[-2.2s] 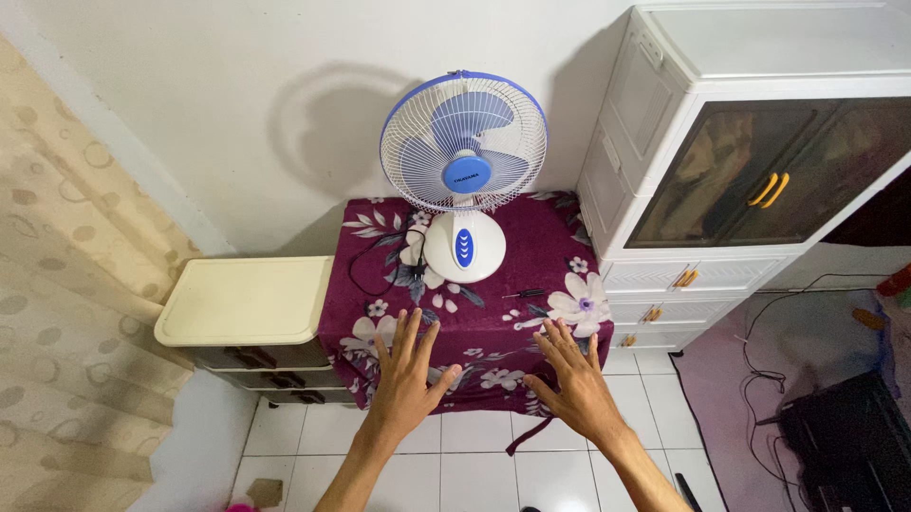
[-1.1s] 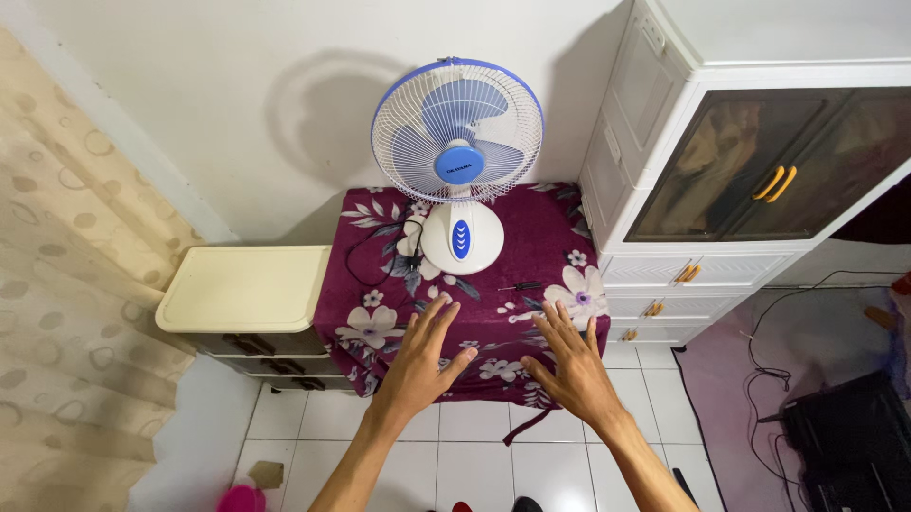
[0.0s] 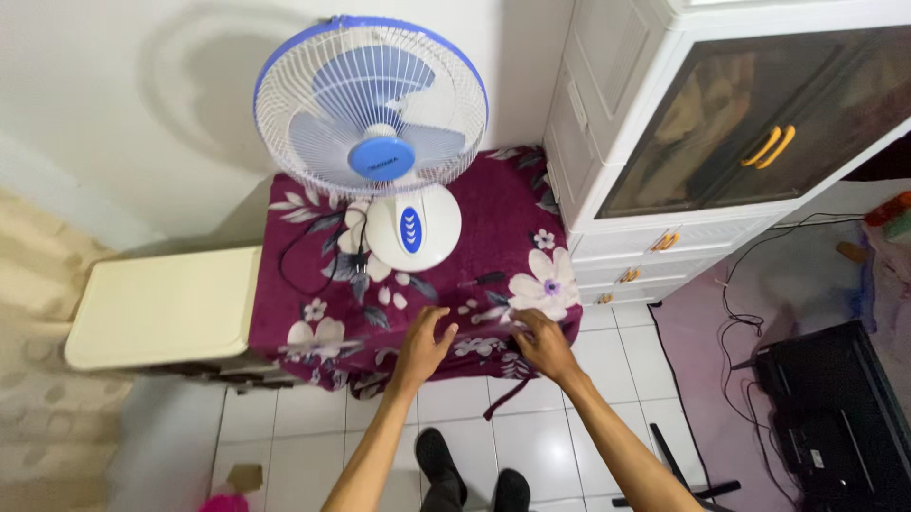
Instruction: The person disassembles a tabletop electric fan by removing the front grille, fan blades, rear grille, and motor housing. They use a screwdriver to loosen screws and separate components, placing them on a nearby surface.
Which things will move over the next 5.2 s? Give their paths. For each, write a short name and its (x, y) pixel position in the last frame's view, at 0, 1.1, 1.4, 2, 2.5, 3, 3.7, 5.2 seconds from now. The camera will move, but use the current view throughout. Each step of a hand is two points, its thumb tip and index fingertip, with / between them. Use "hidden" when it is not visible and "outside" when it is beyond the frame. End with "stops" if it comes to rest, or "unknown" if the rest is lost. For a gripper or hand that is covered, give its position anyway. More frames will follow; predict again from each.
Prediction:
black-handled screwdriver: (484, 279) (448, 285) (420, 276) (377, 205) (427, 56) (405, 25) (406, 37) (403, 33)
left hand: (456, 326)/(446, 308) (427, 285)/(425, 282) (393, 270)/(391, 266) (329, 205)/(328, 197) (322, 53)/(311, 27) (328, 32)/(328, 23) (330, 28)/(332, 28) (335, 36)/(336, 31)
right hand: (512, 329)/(511, 315) (458, 294)/(455, 281) (423, 275)/(425, 268) (380, 214)/(386, 203) (427, 58)/(427, 56) (406, 26)/(403, 24) (409, 21)/(410, 45) (404, 35)/(413, 28)

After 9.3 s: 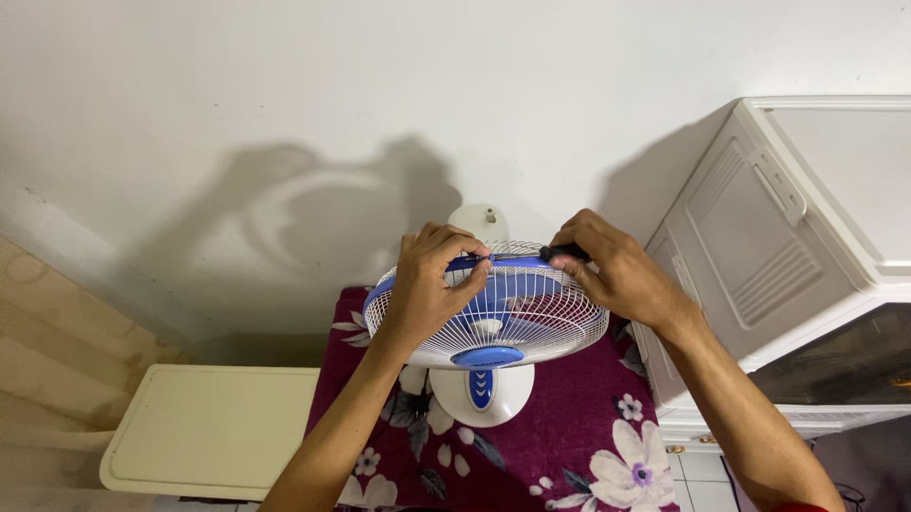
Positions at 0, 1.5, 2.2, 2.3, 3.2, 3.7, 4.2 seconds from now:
left hand: (490, 269)/(486, 258) (492, 268)/(488, 257) (489, 270)/(487, 258) (489, 270)/(487, 257) (466, 263)/(468, 259) (474, 274)/(470, 258) (470, 267)/(473, 257)

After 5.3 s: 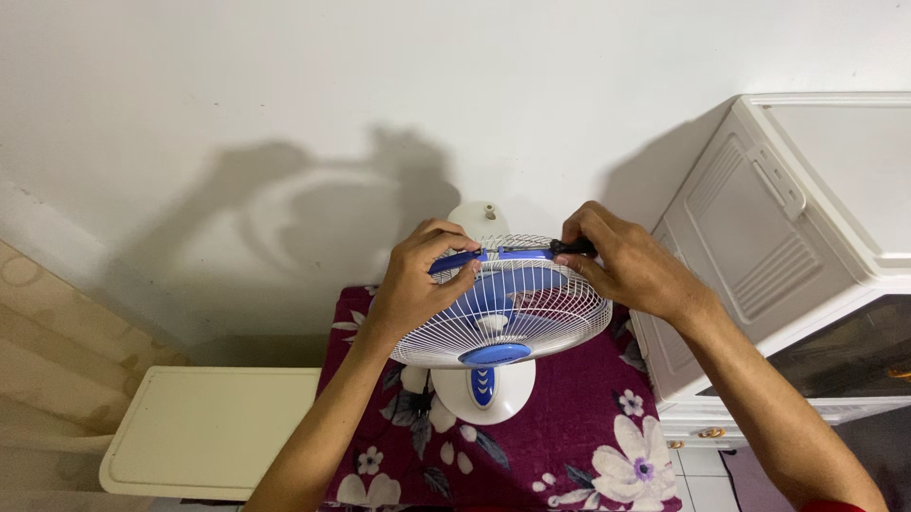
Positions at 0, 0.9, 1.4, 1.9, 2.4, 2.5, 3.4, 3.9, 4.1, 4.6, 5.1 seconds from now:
black-handled screwdriver: (554, 247) (555, 248) (554, 245) (554, 244) (556, 245) (556, 247) (575, 303) (526, 407) (507, 433) (479, 493) (479, 472)
left hand: (480, 267)/(477, 250) (477, 267)/(477, 252) (478, 266)/(476, 251) (477, 265)/(477, 250) (479, 264)/(478, 249) (479, 265)/(478, 250) (470, 287)/(456, 262) (497, 405)/(500, 395) (473, 424)/(478, 417) (449, 497)/(448, 482) (445, 471)/(444, 462)
right hand: (561, 264)/(567, 244) (560, 268)/(564, 241) (560, 249)/(555, 246) (554, 255)/(558, 243) (556, 261)/(560, 239) (559, 262)/(564, 242) (574, 315)/(573, 298) (533, 421)/(532, 402) (526, 455)/(527, 432) (506, 505)/(506, 489) (491, 480)/(495, 467)

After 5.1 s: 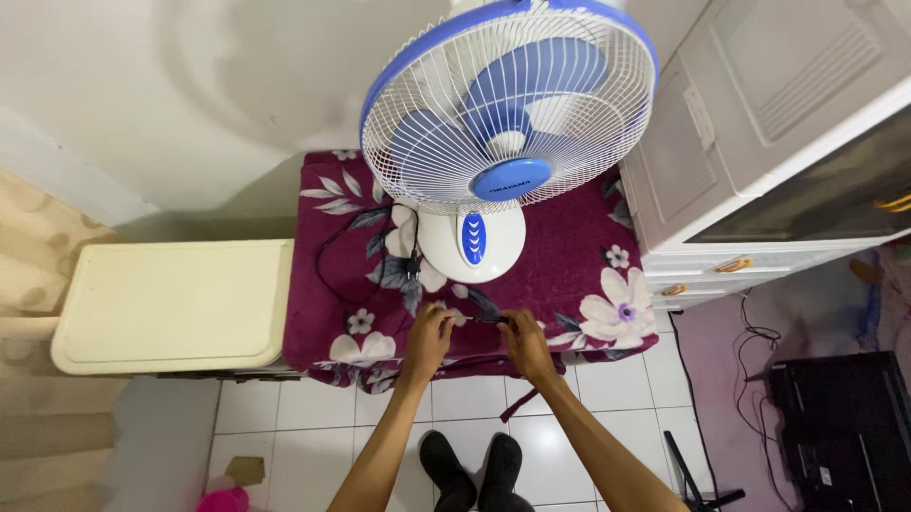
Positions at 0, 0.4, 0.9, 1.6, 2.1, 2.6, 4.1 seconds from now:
black-handled screwdriver: (488, 319) (481, 299) (489, 309) stops
blue plastic fan rim ring: (508, 105) (508, 105) (508, 105) (508, 105) (508, 105) (518, 128) (503, 127)
left hand: (453, 320)/(451, 313) (454, 304)/(453, 299) (443, 301)/(437, 289) (473, 189)/(463, 154) (544, 48)/(529, 10) (536, 50)/(524, 27) (544, 130)/(518, 92)
right hand: (499, 326)/(502, 315) (496, 304)/(497, 293) (539, 316)/(542, 302) (559, 224)/(562, 206) (621, 59)/(625, 38) (586, 45)/(583, 24) (547, 146)/(606, 43)

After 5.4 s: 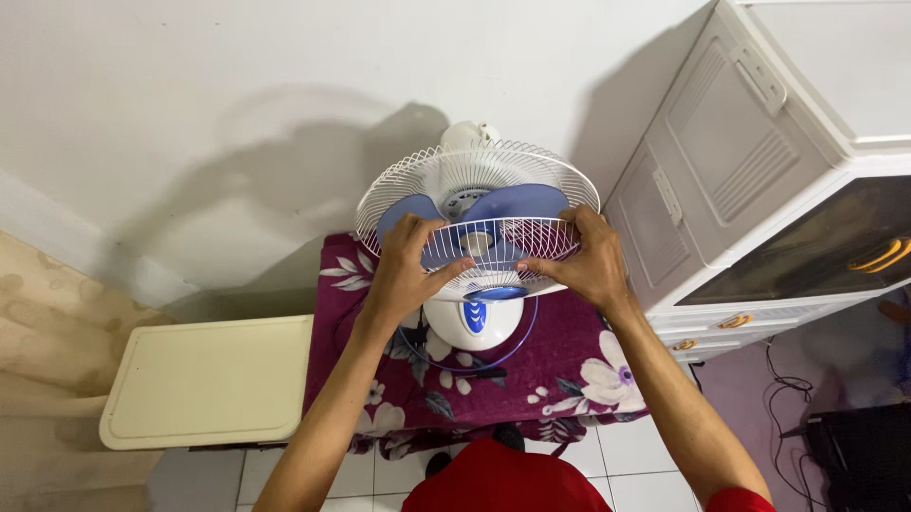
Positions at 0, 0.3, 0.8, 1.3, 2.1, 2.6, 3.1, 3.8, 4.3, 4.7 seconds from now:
white front fan grille with blue hub: (492, 267) (489, 273) (483, 297) (463, 352) (465, 377) (417, 392) (351, 383) (256, 359) (265, 355) (265, 358)
left hand: (473, 268)/(446, 228) (469, 274)/(443, 236) (436, 320)/(407, 293) (408, 431)/(390, 393) (419, 457)/(361, 436) (339, 480)/(298, 436) (249, 469)/(216, 425) (159, 448)/(126, 426) (199, 429)/(175, 407) (208, 425)/(185, 407)
right hand: (522, 269)/(558, 227) (518, 272)/(549, 230) (543, 297)/(552, 281) (562, 348)/(545, 340) (562, 426)/(566, 378) (507, 458)/(539, 388) (431, 443)/(424, 419) (320, 400)/(337, 378) (321, 374)/(331, 354) (306, 375)/(320, 360)

